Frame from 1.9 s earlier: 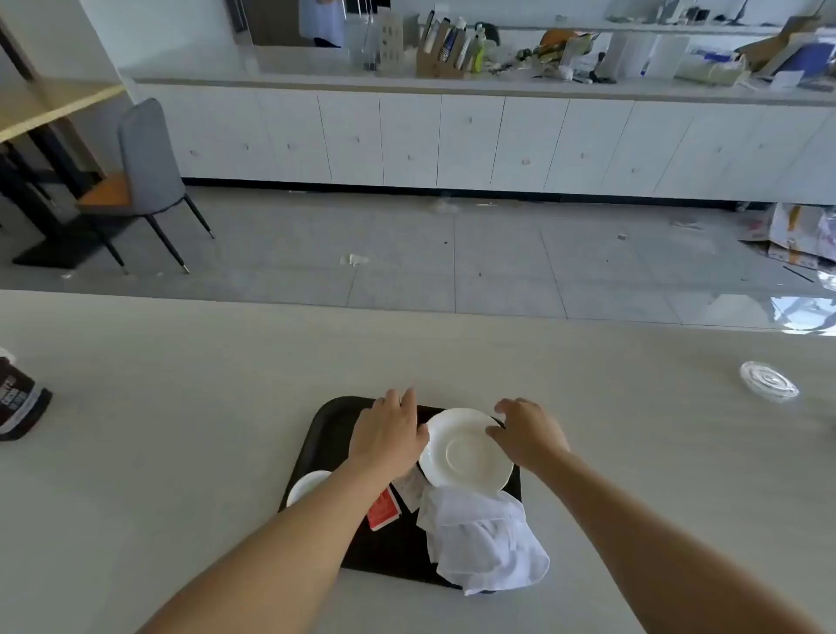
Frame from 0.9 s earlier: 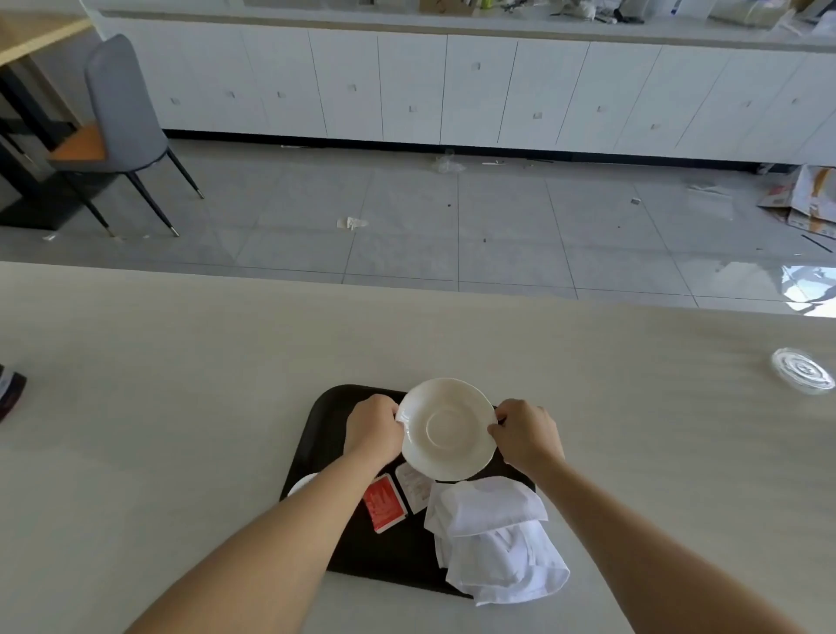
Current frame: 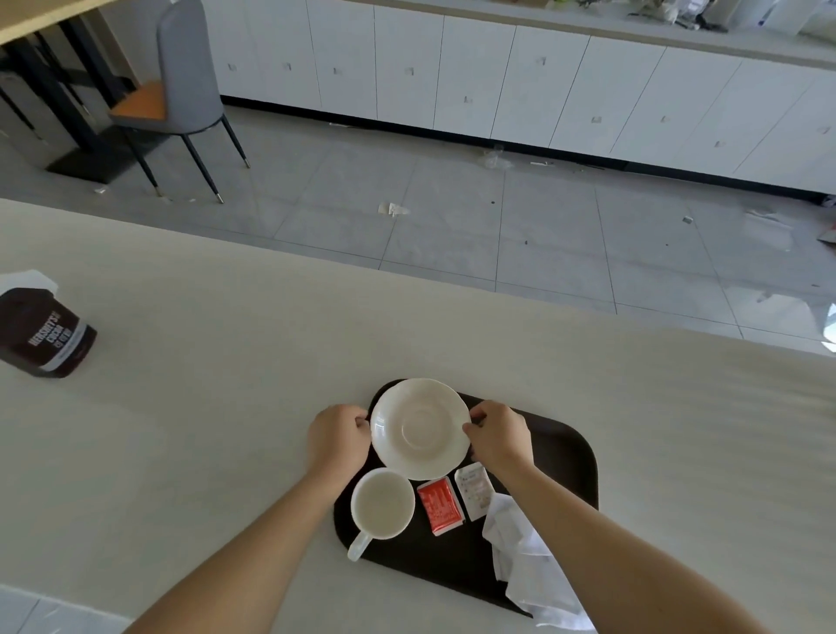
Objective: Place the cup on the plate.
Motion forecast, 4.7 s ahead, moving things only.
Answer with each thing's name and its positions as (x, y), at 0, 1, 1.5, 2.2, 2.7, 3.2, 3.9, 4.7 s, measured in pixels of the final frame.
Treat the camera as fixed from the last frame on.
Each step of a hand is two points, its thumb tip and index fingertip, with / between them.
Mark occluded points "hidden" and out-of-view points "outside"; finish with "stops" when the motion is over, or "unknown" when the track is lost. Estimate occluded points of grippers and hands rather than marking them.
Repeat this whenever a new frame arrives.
white saucer: (421, 429) (408, 445) (407, 448) stops
white cup: (383, 505) (383, 505) (383, 505) (383, 505) (385, 555) (416, 446) (410, 440) (409, 441)
left hand: (350, 433)/(351, 432) (344, 482)/(344, 503) (341, 478)/(348, 483) (318, 478)/(318, 446) stops
right hand: (468, 427)/(467, 427) (459, 451)/(450, 434) (457, 465)/(457, 445) (355, 579)/(394, 612) (390, 591)/(406, 622) (422, 476)/(429, 505) (407, 468)/(405, 494) (408, 470)/(416, 492)

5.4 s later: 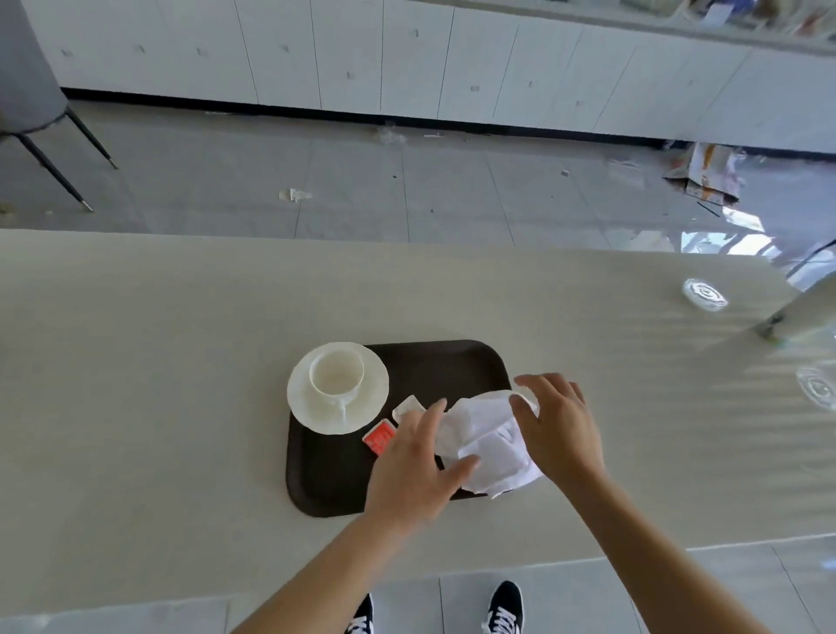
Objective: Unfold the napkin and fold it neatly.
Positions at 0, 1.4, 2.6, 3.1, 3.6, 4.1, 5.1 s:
white cloth napkin: (490, 442) (598, 411) (591, 391) (600, 383) (590, 378) (579, 411) (598, 410)
left hand: (474, 454)/(444, 401) (620, 442)/(604, 408) (624, 504)/(619, 482) (571, 405)/(582, 378) (612, 450)/(621, 422) (639, 513)/(635, 516) (620, 534)/(609, 514)
right hand: (516, 396)/(517, 380) (693, 426)/(686, 415) (748, 459)/(777, 493) (794, 456)/(795, 457) (724, 460)/(720, 447) (736, 476)/(737, 471) (774, 505)/(780, 497)

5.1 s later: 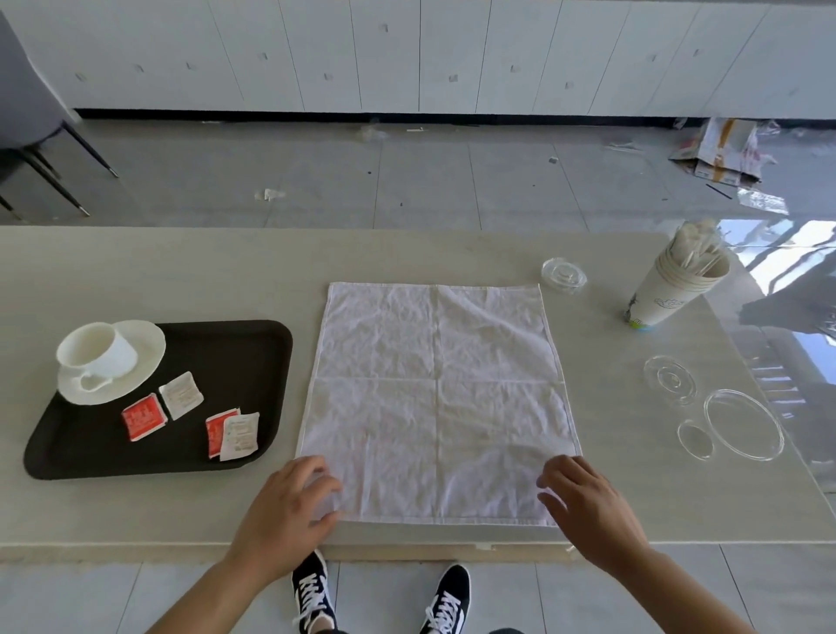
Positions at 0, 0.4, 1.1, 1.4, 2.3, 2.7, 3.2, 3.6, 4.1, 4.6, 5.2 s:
white cloth napkin: (436, 399) (438, 404) (435, 409) (436, 401) (429, 360) (431, 361) (430, 360) (427, 366) (436, 379) (445, 386) (472, 382)
left hand: (338, 519)/(336, 498) (323, 496)/(327, 500) (329, 474)/(329, 471) (331, 438)/(333, 426) (333, 301)/(326, 298) (340, 319)/(330, 290) (378, 366)/(366, 336) (373, 372)/(362, 341) (352, 411)/(326, 372) (341, 414)/(315, 407) (399, 360)/(395, 361)
right hand: (544, 504)/(545, 494) (547, 551)/(543, 503) (582, 497)/(572, 482) (575, 439)/(572, 438) (534, 314)/(533, 317) (528, 321)/(537, 305) (394, 376)/(408, 344) (503, 389)/(527, 358) (514, 404)/(537, 366) (523, 412)/(544, 375) (477, 340)/(477, 352)

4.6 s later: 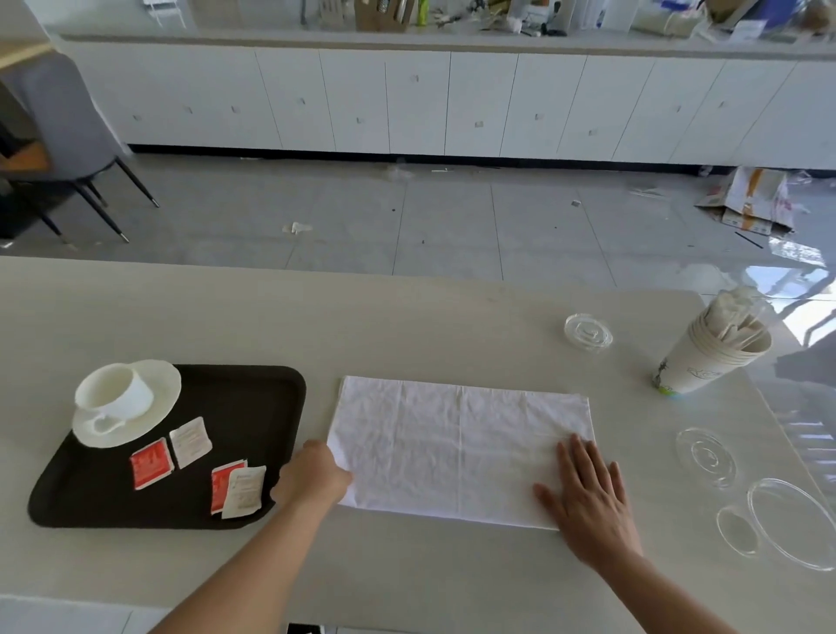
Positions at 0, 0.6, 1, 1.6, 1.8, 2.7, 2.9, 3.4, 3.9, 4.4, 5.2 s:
white cloth napkin: (460, 450) (490, 454) (514, 440) (530, 455) (530, 455) (492, 465) (467, 470) (469, 470) (471, 467) (467, 477) (464, 475)
left hand: (350, 474)/(324, 463) (413, 425)/(409, 426) (511, 476)/(519, 466) (587, 531)/(583, 521) (601, 538)/(583, 523) (474, 482)/(451, 438) (448, 483)/(420, 437) (455, 456)/(433, 411) (408, 545)/(412, 541) (409, 524)/(419, 510) (396, 469)/(400, 458)
right hand: (543, 485)/(567, 442) (496, 405)/(495, 416) (518, 389)/(517, 380) (579, 417)/(586, 418) (581, 419)/(588, 420) (512, 476)/(541, 438) (488, 477)/(516, 440) (495, 480)/(515, 437) (521, 546)/(521, 514) (539, 540)/(531, 528) (515, 446)/(517, 447)

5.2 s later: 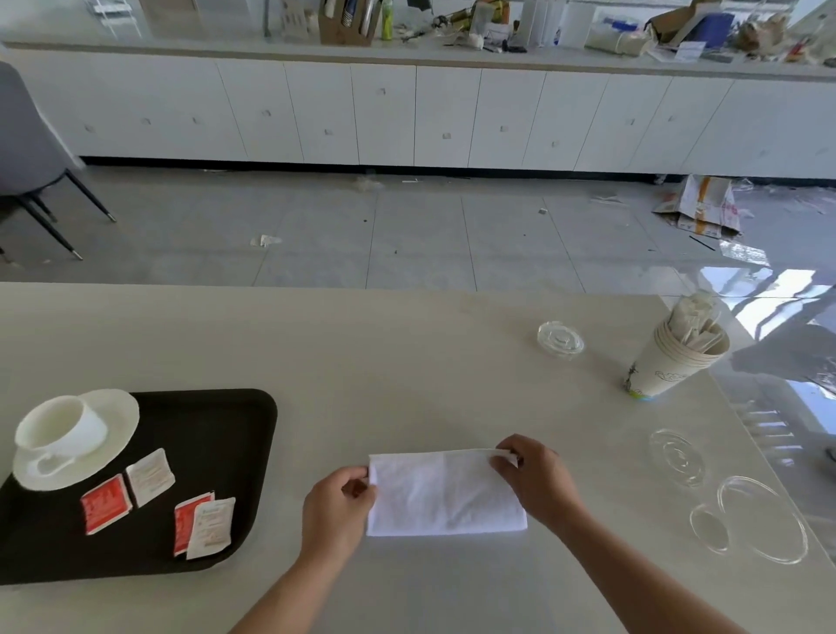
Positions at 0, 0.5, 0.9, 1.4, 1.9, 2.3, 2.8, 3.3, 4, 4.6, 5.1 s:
white cloth napkin: (444, 493) (443, 492) (435, 493) (441, 495) (440, 494) (445, 493) (450, 495) (457, 493) (463, 484) (457, 480) (456, 483)
left hand: (374, 492)/(377, 479) (381, 485)/(375, 459) (423, 508)/(406, 462) (420, 514)/(403, 467) (376, 498)/(350, 478) (391, 496)/(381, 511) (387, 504)/(384, 501) (420, 461)/(423, 462) (491, 545)/(489, 531) (439, 516)/(448, 488) (459, 508)/(439, 464)
right hand: (495, 460)/(497, 460) (491, 469)/(499, 443) (433, 492)/(441, 451) (462, 490)/(481, 445) (438, 495)/(439, 452) (436, 482)/(445, 449) (444, 523)/(442, 488) (499, 495)/(495, 495) (516, 503)/(502, 502) (485, 488)/(489, 451) (468, 495)/(469, 450)

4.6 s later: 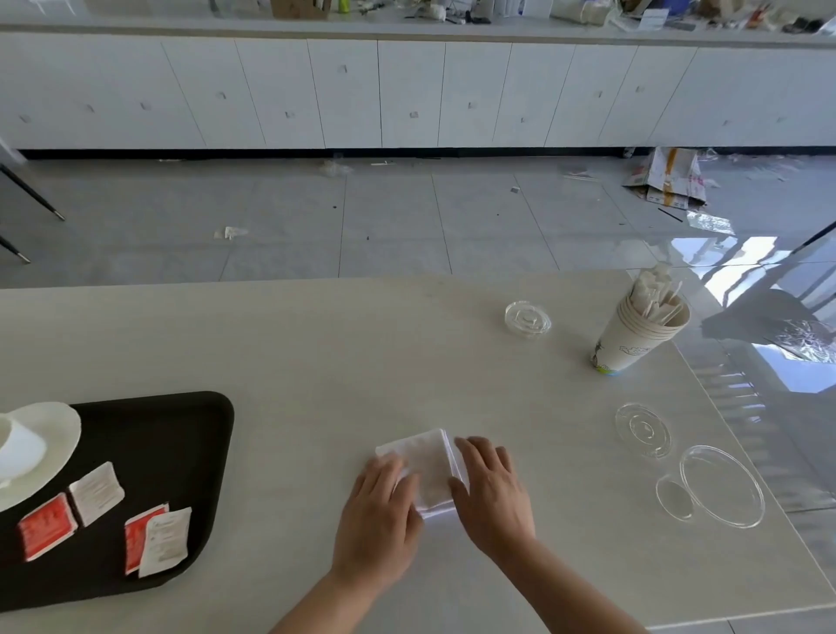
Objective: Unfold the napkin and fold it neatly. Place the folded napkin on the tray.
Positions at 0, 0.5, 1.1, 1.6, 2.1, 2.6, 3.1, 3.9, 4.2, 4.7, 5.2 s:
white cloth napkin: (423, 471) (423, 473) (418, 473) (418, 474) (417, 475) (342, 459) (184, 445) (165, 431) stops
red sachet: (47, 527) (47, 527) (47, 527) (47, 527) (47, 527) (47, 527) (47, 527) (47, 527) (47, 527) (65, 518) (55, 531)
left hand: (405, 509)/(414, 480) (427, 499)/(406, 455) (405, 501)/(378, 473) (397, 494)/(388, 491) (392, 496)/(384, 489) (320, 489)/(303, 469) (159, 470)/(137, 448) (144, 451)/(136, 424) (146, 468)/(145, 439) (31, 573)/(50, 540) (7, 588)/(39, 542)
right hand: (452, 476)/(455, 439) (435, 484)/(436, 438) (441, 473)/(457, 454) (442, 484)/(465, 491) (445, 483)/(458, 493) (373, 474)/(387, 482) (216, 458)/(224, 467) (190, 442)/(198, 446) (189, 441)/(198, 437) (133, 518)/(127, 530) (38, 577)/(24, 555)

